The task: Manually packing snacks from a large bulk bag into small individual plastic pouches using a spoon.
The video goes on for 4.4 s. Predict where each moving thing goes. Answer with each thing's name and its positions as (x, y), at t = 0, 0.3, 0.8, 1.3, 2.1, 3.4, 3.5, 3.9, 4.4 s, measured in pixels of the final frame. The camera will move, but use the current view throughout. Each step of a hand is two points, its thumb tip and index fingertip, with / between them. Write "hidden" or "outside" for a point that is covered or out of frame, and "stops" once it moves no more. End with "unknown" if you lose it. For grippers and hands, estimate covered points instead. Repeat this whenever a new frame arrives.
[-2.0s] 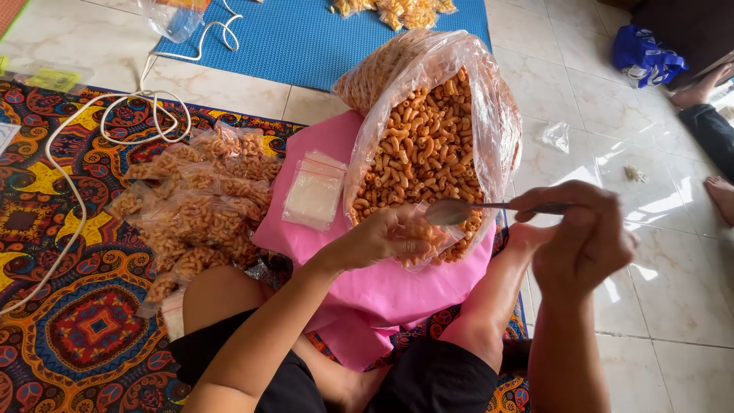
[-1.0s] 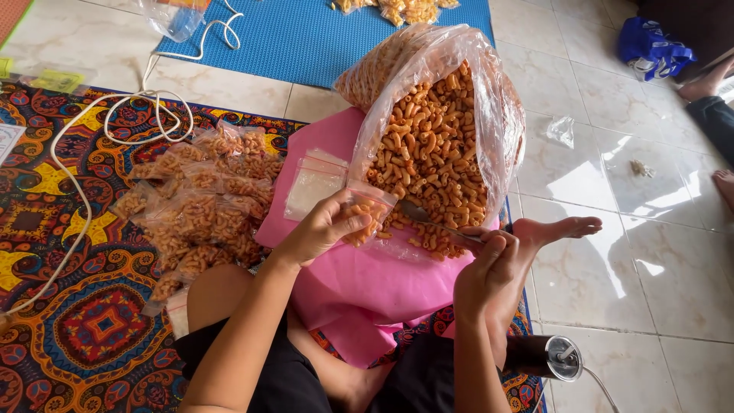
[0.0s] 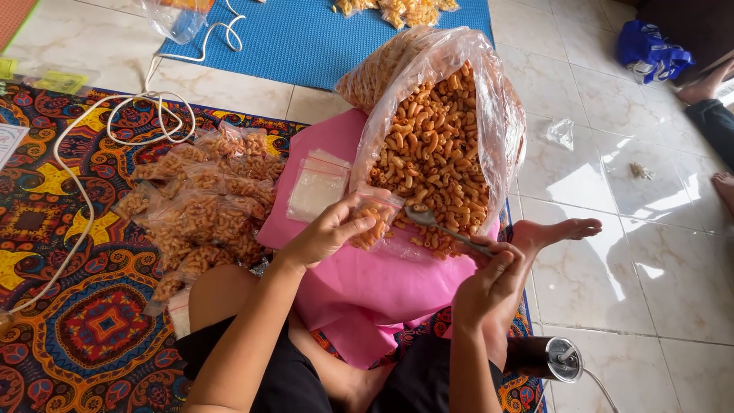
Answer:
metal spoon: (450, 233) (476, 220) (473, 217) (464, 211) (463, 228) hidden hidden hidden hidden
small pouch filled with snacks: (373, 219) (383, 228) (391, 233) (411, 238) (409, 237) (373, 231) (373, 229) (387, 229) (341, 228)
left hand: (377, 215)/(386, 205) (369, 193)/(394, 231) (385, 201)/(411, 222) (418, 249)/(422, 235) (418, 245)/(432, 229) (383, 200)/(384, 216) (382, 199)/(386, 216) (405, 219)/(408, 215) (333, 200)/(355, 203)
right hand: (513, 254)/(496, 251) (575, 241)/(549, 233) (572, 217)/(540, 211) (544, 232)/(516, 219) (551, 253)/(534, 242) (511, 188)/(510, 186) (502, 196)/(511, 185) (502, 199)/(512, 189) (499, 201)/(513, 188)

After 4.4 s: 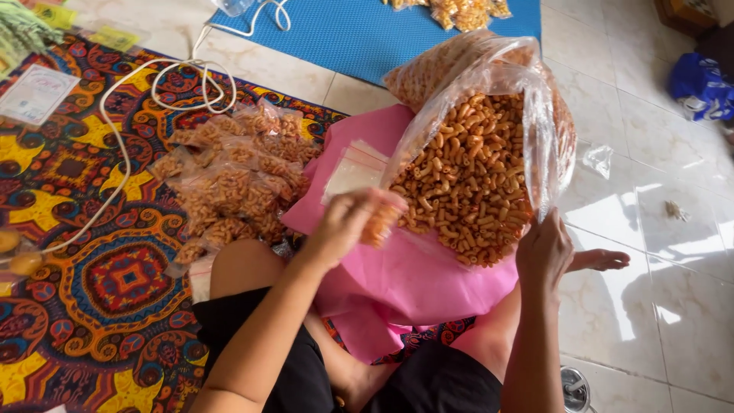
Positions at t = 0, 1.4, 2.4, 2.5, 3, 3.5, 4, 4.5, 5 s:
metal spoon: hidden (622, 252) (609, 271) (600, 263) (659, 245) (619, 285) hidden hidden hidden
large clear bulk bag of snacks: (479, 147) (529, 109) (520, 129) (529, 133) (552, 102) (539, 134) (522, 126) (490, 116) (495, 127)
left hand: (379, 192)/(399, 198) (453, 29)/(449, 22) (457, 71)/(453, 65) (460, 67)/(470, 15) outside (461, 63)/(483, 47) (456, 124)/(465, 125) (435, 161)/(446, 150) (438, 150)/(442, 156)
right hand: (537, 219)/(554, 208) (658, 157)/(644, 167) (628, 197)/(618, 201) (626, 194)/(619, 199) (730, 175)/outside (645, 220)/(658, 214) (607, 178)/(671, 144) (518, 50)/(537, 49) (505, 122)/(497, 131)

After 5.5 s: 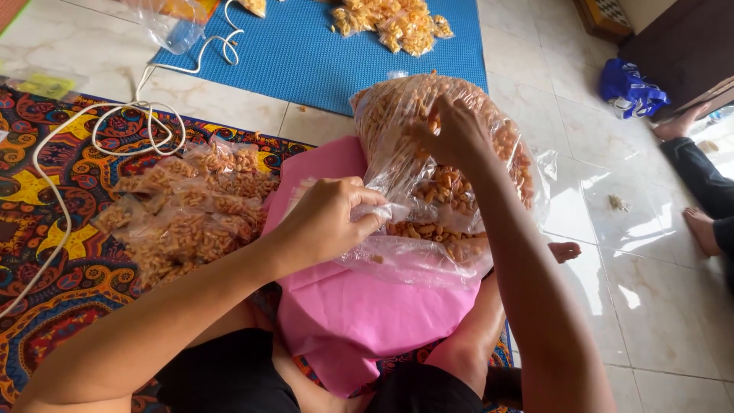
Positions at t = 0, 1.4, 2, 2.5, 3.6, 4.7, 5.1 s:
metal spoon: hidden (483, 257) (464, 293) (497, 283) hidden (474, 303) (515, 266)
large clear bulk bag of snacks: (445, 174) (453, 176) (450, 185) (446, 185) (452, 178) (451, 189) (447, 185)
left hand: (373, 216)/(381, 211) (366, 197)/(363, 183) (355, 215)/(353, 204) (333, 196)/(334, 198) (366, 199)/(357, 198) (347, 168)/(350, 170) (341, 173)/(344, 177)
right hand: (413, 125)/(432, 120) (384, 236)/(399, 229) (379, 278)/(388, 278) (410, 260)/(403, 241) (431, 143)/(437, 143) (374, 290)/(370, 274) (423, 220)/(418, 214)

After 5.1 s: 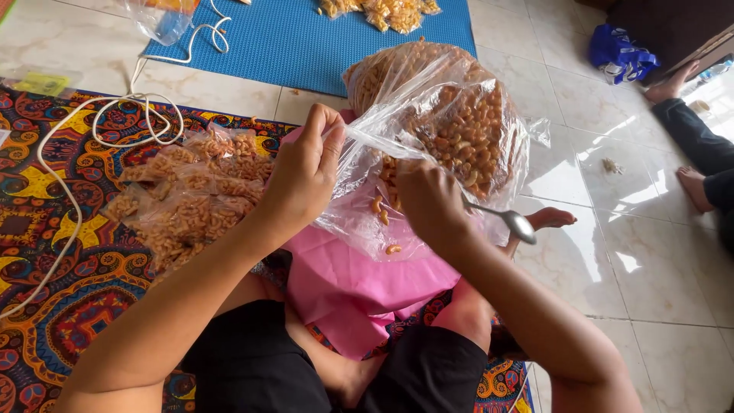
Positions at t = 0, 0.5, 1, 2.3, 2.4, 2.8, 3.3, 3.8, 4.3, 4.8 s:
metal spoon: (500, 215) (495, 241) hidden (533, 224) (522, 222) (539, 228) (533, 210) (525, 189) hidden hidden
large clear bulk bag of snacks: (434, 140) (432, 143) (434, 147) (444, 131) (444, 128) (432, 127) (427, 134) (420, 133) (411, 136) (434, 150)
left hand: (340, 125)/(342, 130) (349, 135)/(349, 140) (348, 133)/(347, 140) (348, 91)/(367, 102) (356, 106)/(359, 105) (369, 129)/(367, 126) (367, 115)/(365, 125) (320, 107)/(326, 132) (349, 110)/(345, 101) (387, 110)/(391, 123)
right hand: (416, 180)/(411, 175) (438, 198)/(424, 192) (480, 187)/(485, 188) (561, 153)/(556, 143) (563, 156)/(552, 149) (534, 161)/(537, 145) (505, 141)/(496, 147) (540, 134)/(531, 116) (475, 93)/(464, 95) (509, 127)/(499, 91)

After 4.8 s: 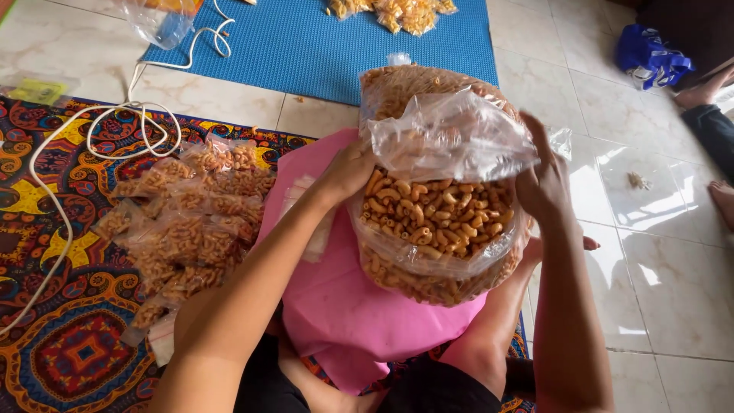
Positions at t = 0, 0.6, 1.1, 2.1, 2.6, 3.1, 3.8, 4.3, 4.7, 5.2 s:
metal spoon: hidden hidden hidden (501, 339) (576, 289) hidden hidden (505, 377) (464, 386) (467, 366)
large clear bulk bag of snacks: (438, 181) (433, 186) (434, 189) (421, 184) (424, 192) (420, 189) (416, 193) (414, 197) (414, 203) (421, 199)
left hand: (385, 138)/(392, 149) (370, 132)/(395, 83) (387, 138)/(403, 135) (364, 163)/(366, 137) (395, 113)/(373, 57) (388, 37)/(412, 76) (414, 59)/(416, 48) (333, 221)/(290, 183) (296, 262)/(286, 244) (382, 263)/(338, 206)
right hand: (526, 160)/(515, 115) (520, 172)/(501, 164) (507, 234)/(516, 218) (493, 251)/(499, 261) (580, 180)/(572, 188) (478, 73)/(480, 111) (489, 100)/(484, 109) (509, 286)/(521, 299) (477, 308)/(480, 311) (472, 287)/(475, 284)

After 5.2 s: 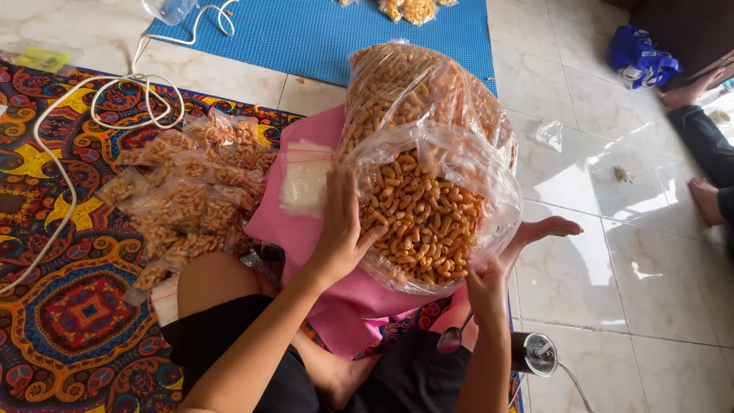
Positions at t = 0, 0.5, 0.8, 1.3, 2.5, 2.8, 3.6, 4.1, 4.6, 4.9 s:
metal spoon: (461, 328) (479, 355) (511, 312) (433, 265) (489, 254) (485, 256) hidden hidden (474, 262) (479, 266)
small empty clear zip pouch: hidden (306, 180) (304, 177) (295, 201) (431, 248) (437, 236) (419, 252) (431, 246) (441, 248) (444, 256)
left hand: (390, 226)/(352, 171) (292, 175)/(266, 165) (288, 169)/(279, 172) (280, 187)/(288, 184) (441, 245)/(438, 224) (456, 250)/(449, 243) (428, 253)/(425, 253) (420, 243)/(416, 254) (452, 261)/(446, 230) (455, 283)/(459, 227)
right hand: (468, 257)/(470, 255) (494, 275)/(497, 266) (647, 329)/(607, 329) (421, 290)/(414, 272) (456, 245)/(454, 243) (452, 243)/(457, 246) (429, 262)/(439, 249) (464, 246)/(453, 247) (449, 257)/(449, 253) (426, 262)/(438, 261)

